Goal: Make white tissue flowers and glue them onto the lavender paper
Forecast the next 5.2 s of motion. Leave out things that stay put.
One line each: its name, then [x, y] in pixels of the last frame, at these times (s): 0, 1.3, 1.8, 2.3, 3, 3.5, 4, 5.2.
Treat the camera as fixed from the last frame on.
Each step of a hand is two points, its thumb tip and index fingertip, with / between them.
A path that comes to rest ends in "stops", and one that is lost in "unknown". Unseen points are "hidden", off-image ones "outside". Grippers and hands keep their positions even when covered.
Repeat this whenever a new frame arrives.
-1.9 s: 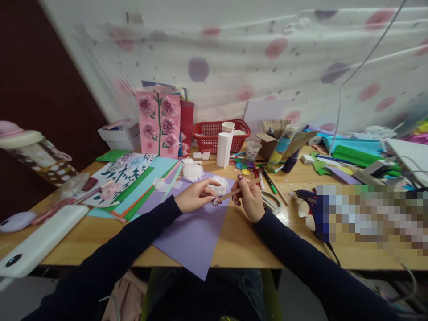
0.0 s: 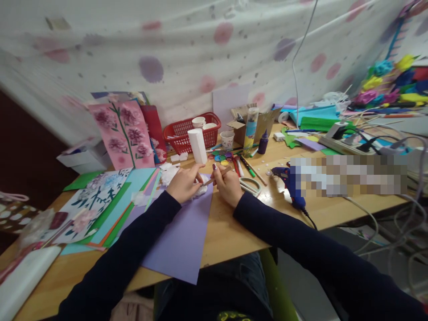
small white tissue piece: hidden [173, 196] [196, 194] [198, 195] [199, 197] [200, 199] [200, 200] [197, 185]
left hand: [199, 183]/[207, 167] [174, 194]/[170, 194] [194, 198]/[195, 194] [196, 198]/[199, 193] [197, 196]/[194, 182] [200, 205]/[199, 187] [200, 204]/[199, 188] [196, 187]/[199, 184]

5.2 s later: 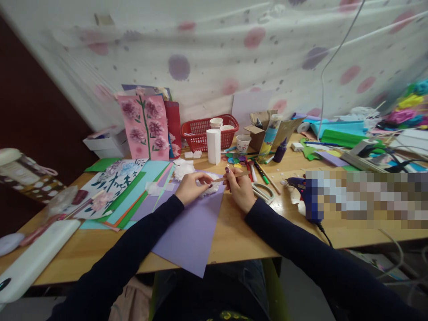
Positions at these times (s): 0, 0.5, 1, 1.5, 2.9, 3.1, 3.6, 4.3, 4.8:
wooden craft stick: [228, 177] [230, 179] [226, 180] [233, 177] [229, 196] [228, 170] [219, 176] [222, 179] [217, 185]
small white tissue piece: hidden hidden hidden hidden [149, 175] [160, 173] [196, 187] [202, 191] [206, 192]
left hand: [209, 185]/[212, 183] [206, 183]/[210, 179] [207, 184]/[210, 179] [205, 183]/[209, 176] [148, 174]/[143, 174] [157, 175]/[156, 169] [196, 190]/[196, 175] [201, 191]/[200, 175] [206, 199]/[207, 182]
right hand: [228, 169]/[227, 179] [230, 170]/[227, 180] [222, 174]/[223, 183] [232, 167]/[229, 178] [239, 206]/[219, 191] [220, 163]/[213, 154] [210, 168]/[208, 167] [214, 173]/[210, 169] [212, 177]/[208, 174]

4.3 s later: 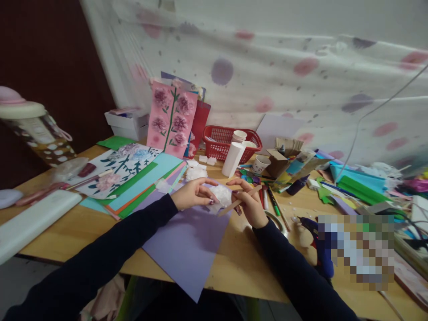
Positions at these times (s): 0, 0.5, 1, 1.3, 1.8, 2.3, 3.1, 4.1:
wooden craft stick: [241, 201] [233, 205] [240, 204] [233, 206] [241, 202] [242, 203] [249, 199] [247, 200]
small white tissue piece: [215, 206] [219, 208] [217, 214] [216, 215] [218, 216] [218, 217] [215, 210] [220, 203]
left hand: [215, 206]/[216, 188] [218, 217]/[221, 197] [218, 212]/[219, 195] [219, 217]/[221, 199] [220, 222]/[222, 202] [220, 224]/[221, 203] [218, 215]/[217, 197] [220, 198]/[228, 183]
right hand: [235, 192]/[230, 186] [230, 195]/[225, 189] [236, 192]/[231, 188] [231, 195]/[226, 191] [241, 191]/[237, 186] [240, 192]/[236, 187] [248, 188]/[244, 184] [245, 192]/[243, 186]

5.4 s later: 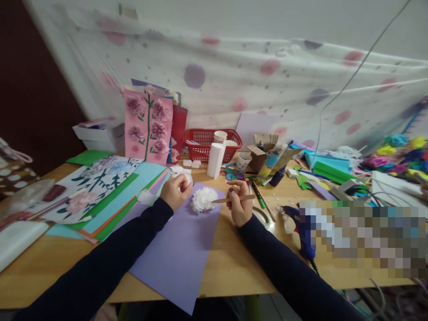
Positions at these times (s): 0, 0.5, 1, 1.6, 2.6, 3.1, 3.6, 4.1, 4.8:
small white tissue piece: hidden hidden hidden hidden [143, 183] [194, 189] [203, 197] [206, 206] [204, 210]
left hand: [191, 185]/[185, 189] [188, 185]/[185, 190] [123, 163]/[124, 160] [144, 192]/[140, 191] [146, 189]/[150, 176] [197, 199]/[198, 183] [207, 195]/[207, 195] [210, 205]/[213, 203] [211, 206]/[210, 211]
right hand: [230, 191]/[229, 185] [225, 196]/[221, 191] [225, 196]/[222, 190] [224, 196]/[221, 192] [222, 198]/[220, 193] [229, 188]/[229, 186] [228, 187]/[228, 184] [226, 188]/[226, 186] [225, 193]/[225, 188]

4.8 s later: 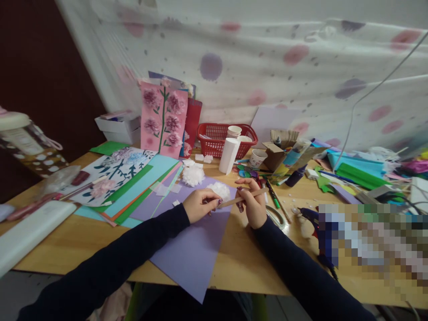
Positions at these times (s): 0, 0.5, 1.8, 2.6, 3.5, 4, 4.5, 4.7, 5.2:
wooden craft stick: [242, 199] [245, 195] [248, 192] [242, 193] [241, 196] [240, 197] [245, 197] [245, 198] [258, 195]
left hand: [224, 202]/[223, 206] [222, 202]/[220, 197] [221, 206]/[218, 191] [215, 199]/[218, 194] [216, 198]/[220, 190] [215, 195]/[220, 188] [213, 193]/[217, 187] [212, 190]/[216, 185] [161, 173]/[160, 171]
right hand: [240, 189]/[239, 185] [246, 186]/[247, 182] [250, 183]/[251, 180] [241, 186]/[238, 182] [238, 190]/[237, 184] [237, 191]/[235, 184] [242, 188]/[241, 182] [243, 189]/[241, 183] [255, 185]/[256, 181]

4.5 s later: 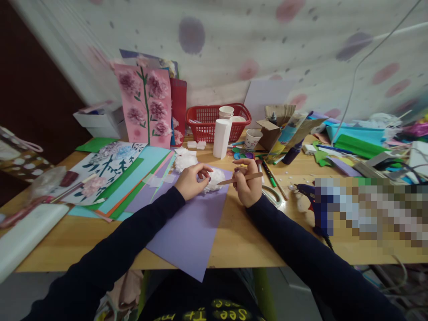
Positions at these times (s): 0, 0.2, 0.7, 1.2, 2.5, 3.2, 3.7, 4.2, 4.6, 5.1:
wooden craft stick: [239, 179] [239, 180] [251, 175] [246, 176] [250, 180] [232, 190] [227, 190] [233, 190] [237, 190] [239, 188]
small white tissue piece: hidden hidden hidden [147, 174] [204, 183] [212, 188] hidden hidden hidden hidden
left hand: [207, 179]/[211, 173] [206, 176]/[210, 170] [151, 165]/[151, 163] [148, 173]/[142, 172] [207, 183]/[203, 179] [209, 187]/[211, 186] [202, 201]/[197, 177] [201, 203]/[197, 179] [171, 160]/[170, 158] [157, 175]/[152, 173]
right hand: [236, 171]/[234, 164] [236, 172]/[235, 165] [248, 165]/[249, 162] [244, 165]/[245, 162] [248, 169]/[248, 167] [226, 182]/[223, 179] [222, 183]/[216, 178] [228, 180]/[226, 175] [232, 181]/[230, 177] [233, 178]/[231, 176]

